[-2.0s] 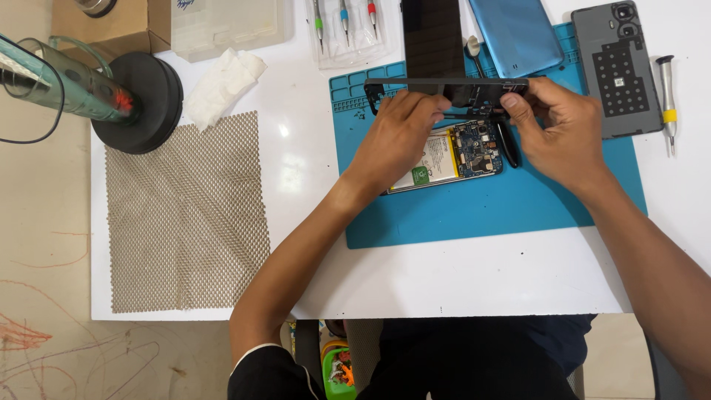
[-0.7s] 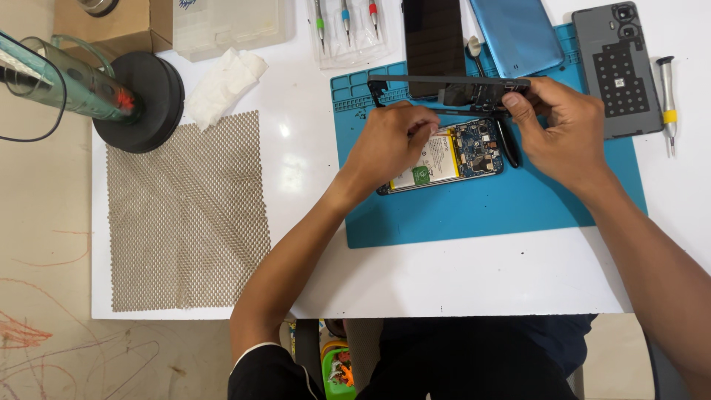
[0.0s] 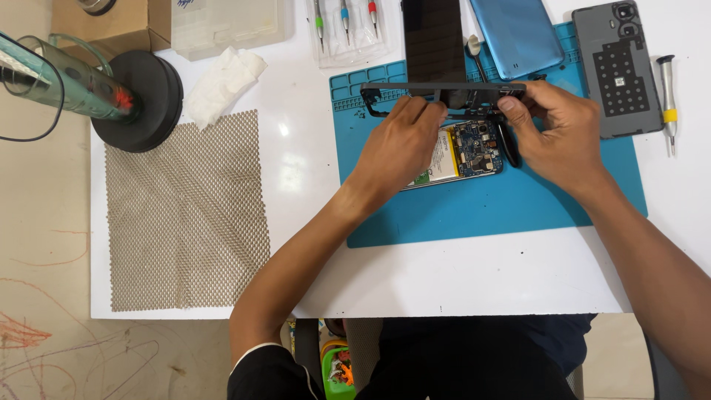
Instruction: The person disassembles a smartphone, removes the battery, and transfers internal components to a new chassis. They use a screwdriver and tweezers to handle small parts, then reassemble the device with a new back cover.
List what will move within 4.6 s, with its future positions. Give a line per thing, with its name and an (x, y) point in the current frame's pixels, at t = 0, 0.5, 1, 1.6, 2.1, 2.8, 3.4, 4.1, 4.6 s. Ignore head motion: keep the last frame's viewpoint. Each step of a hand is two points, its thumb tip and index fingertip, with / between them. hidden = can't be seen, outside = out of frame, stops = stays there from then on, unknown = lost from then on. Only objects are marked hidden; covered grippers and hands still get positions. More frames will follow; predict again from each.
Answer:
black phone midframe: (444, 98) (442, 101) (441, 104) (447, 95) (445, 102) (440, 112) (432, 118) (435, 124) (433, 138)
left hand: (441, 122)/(437, 112) (438, 123)/(435, 115) (426, 135)/(436, 109) (433, 139)/(444, 121) (433, 137)/(437, 125) (437, 152)/(433, 131) (429, 148)/(427, 132) (459, 198)/(426, 135) (457, 197)/(426, 139)
right hand: (499, 102)/(500, 97) (499, 104)/(498, 96) (498, 105)/(497, 96) (505, 101)/(505, 106) (502, 104)/(501, 104) (495, 108)/(491, 99) (487, 112)/(477, 106) (494, 132)/(476, 119) (491, 143)/(473, 130)

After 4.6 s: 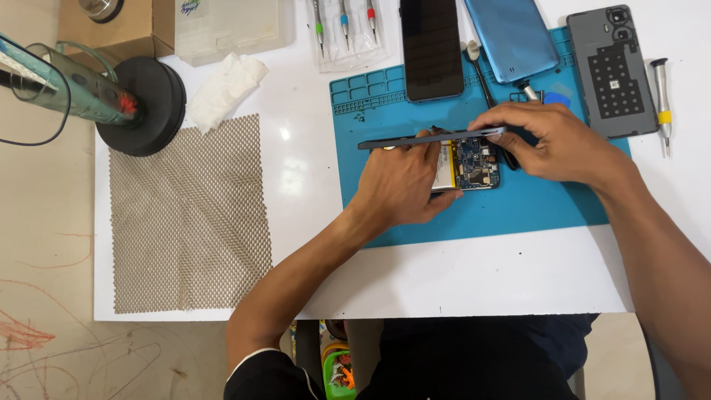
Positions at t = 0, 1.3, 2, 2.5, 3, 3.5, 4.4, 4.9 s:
black phone midframe: (432, 139) (434, 157) (436, 165) (439, 166) (442, 168) (441, 169) (443, 168) (441, 154)
left hand: (457, 197)/(424, 139) (451, 211)/(427, 152) (432, 209)/(419, 138) (434, 207)/(423, 140) (443, 198)/(428, 142) (440, 206)/(427, 145) (439, 196)/(418, 141) (435, 163)/(425, 143)
right hand: (490, 143)/(472, 130) (481, 206)/(466, 151) (481, 207)/(472, 168) (499, 215)/(485, 160) (496, 211)/(493, 160) (490, 210)/(482, 133) (484, 201)/(490, 137) (470, 144)/(476, 140)

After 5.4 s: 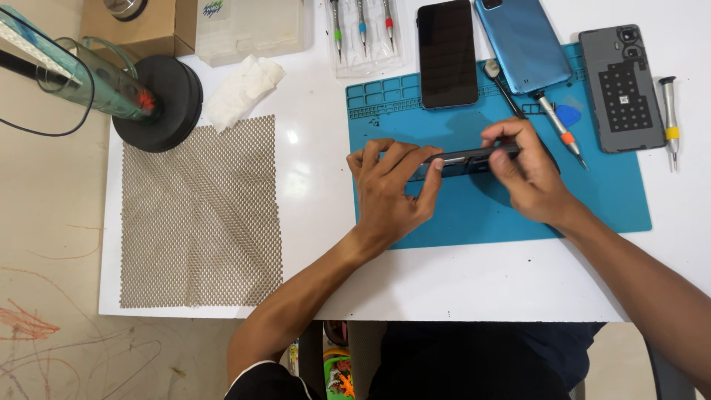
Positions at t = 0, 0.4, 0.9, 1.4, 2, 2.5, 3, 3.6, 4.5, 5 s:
black phone midframe: (453, 164) (461, 160) (472, 156) (471, 154) (475, 157) (475, 160) (473, 155) (477, 151) (496, 170) (496, 138)
opened smartphone with white battery: (453, 167) (461, 163) (472, 158) (471, 157) (475, 158) (475, 161) (473, 157) (478, 154) (497, 173) (496, 141)
left hand: (437, 165)/(436, 156) (444, 165)/(441, 153) (444, 172)/(460, 150) (446, 170)/(450, 144) (452, 166)/(449, 159) (453, 171)/(450, 162) (429, 175)/(429, 158) (422, 194)/(422, 164) (493, 188)/(497, 148) (474, 157)/(473, 117)
right hand: (494, 155)/(487, 140) (516, 139)/(505, 148) (520, 133)/(516, 135) (515, 135)/(513, 136) (492, 148)/(521, 136) (514, 152)/(528, 141) (513, 141)/(521, 133) (512, 124)/(529, 122) (537, 154)/(520, 141) (535, 113)/(524, 107)

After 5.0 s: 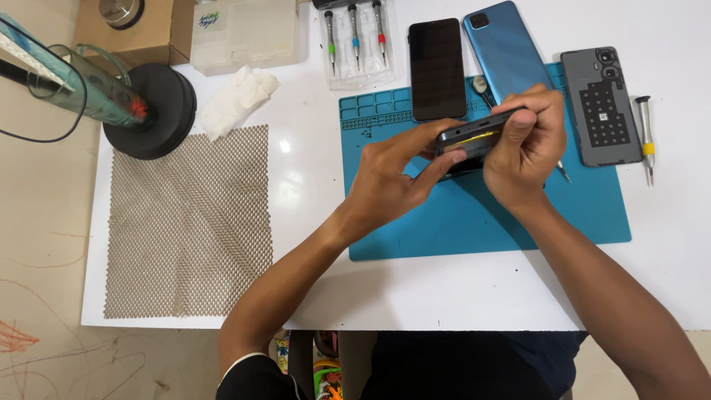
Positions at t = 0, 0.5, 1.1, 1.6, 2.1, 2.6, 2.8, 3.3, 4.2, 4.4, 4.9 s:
black phone midframe: (481, 141) (481, 152) (484, 149) (494, 144) (502, 134) (490, 131) (485, 112) (427, 113) (447, 110) (451, 122) (432, 115)
opened smartphone with white battery: (481, 144) (481, 154) (484, 151) (494, 145) (502, 135) (490, 131) (485, 112) (427, 113) (447, 112) (451, 124) (432, 117)
left hand: (461, 160)/(460, 121) (471, 163)/(469, 131) (488, 166)/(487, 131) (487, 153)/(492, 134) (469, 150)/(478, 138) (436, 125)/(463, 122) (410, 117)/(438, 113) (433, 129)/(424, 105) (441, 141)/(428, 91) (446, 153)/(429, 98) (437, 155)/(412, 101)
right hand: (517, 118)/(507, 114) (533, 104)/(508, 131) (493, 131)/(493, 133) (541, 98)/(529, 114) (556, 83)/(543, 97) (529, 77)/(526, 75) (550, 78)/(541, 83) (460, 138)/(459, 124) (458, 135)/(467, 123) (450, 138)/(467, 109) (427, 156)/(427, 140)

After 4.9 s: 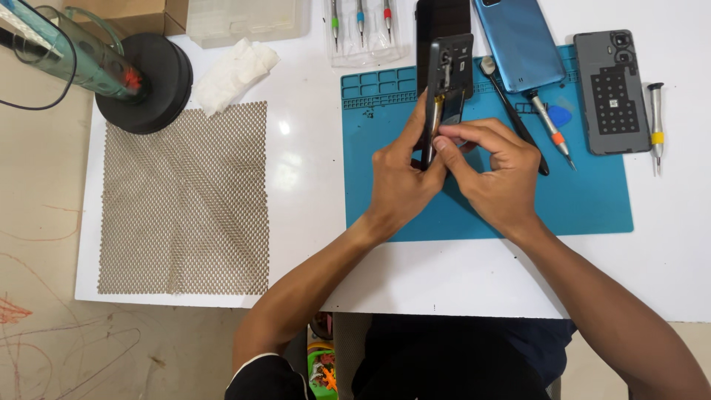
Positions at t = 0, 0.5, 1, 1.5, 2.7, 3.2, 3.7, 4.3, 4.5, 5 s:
black phone midframe: (447, 100) (453, 107) (453, 109) (445, 110) (452, 110) (452, 110) (452, 109) (442, 110) (451, 113) (459, 116)
opened smartphone with white battery: (447, 102) (453, 108) (453, 110) (445, 111) (452, 111) (452, 111) (452, 110) (442, 112) (451, 114) (459, 118)
left hand: (449, 143)/(426, 83) (456, 148)/(436, 97) (470, 167)/(437, 106) (465, 163)/(428, 106) (479, 170)/(439, 105) (455, 163)/(440, 103) (449, 162)/(440, 100) (439, 154)/(419, 95) (444, 158)/(426, 95) (442, 164)/(431, 102)
right hand: (439, 144)/(440, 127) (446, 144)/(445, 144) (448, 153)/(450, 155) (442, 150)/(441, 142) (449, 143)/(454, 145) (453, 135)/(453, 142) (458, 133)/(455, 143) (443, 136)/(451, 126) (439, 139)/(470, 113) (451, 135)/(467, 94)

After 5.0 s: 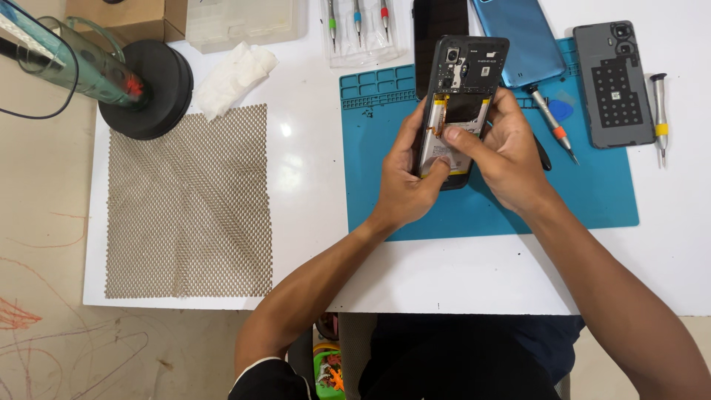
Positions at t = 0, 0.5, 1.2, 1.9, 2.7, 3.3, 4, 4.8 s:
black phone midframe: (459, 111) (465, 117) (483, 123) (472, 140) (457, 138) (449, 165) stops
opened smartphone with white battery: (459, 112) (465, 118) (483, 124) (472, 140) (457, 138) (449, 165) stops
silver screwdriver with orange band: (552, 123) (552, 123) (552, 123) (552, 123) (553, 126) (554, 127) (429, 127) (326, 94)
left hand: (443, 160)/(431, 97) (423, 130)/(441, 104) (394, 125)/(404, 92) (463, 164)/(449, 107) (426, 124)/(435, 127) (455, 205)/(446, 144) (435, 124)/(440, 99) (346, 90)/(337, 69)
right hand: (451, 130)/(466, 88) (448, 132)/(471, 98) (495, 111)/(482, 103) (483, 124)/(456, 101) (503, 104)/(495, 107) (546, 139)/(560, 120) (435, 144)/(439, 119) (386, 116)/(388, 108)

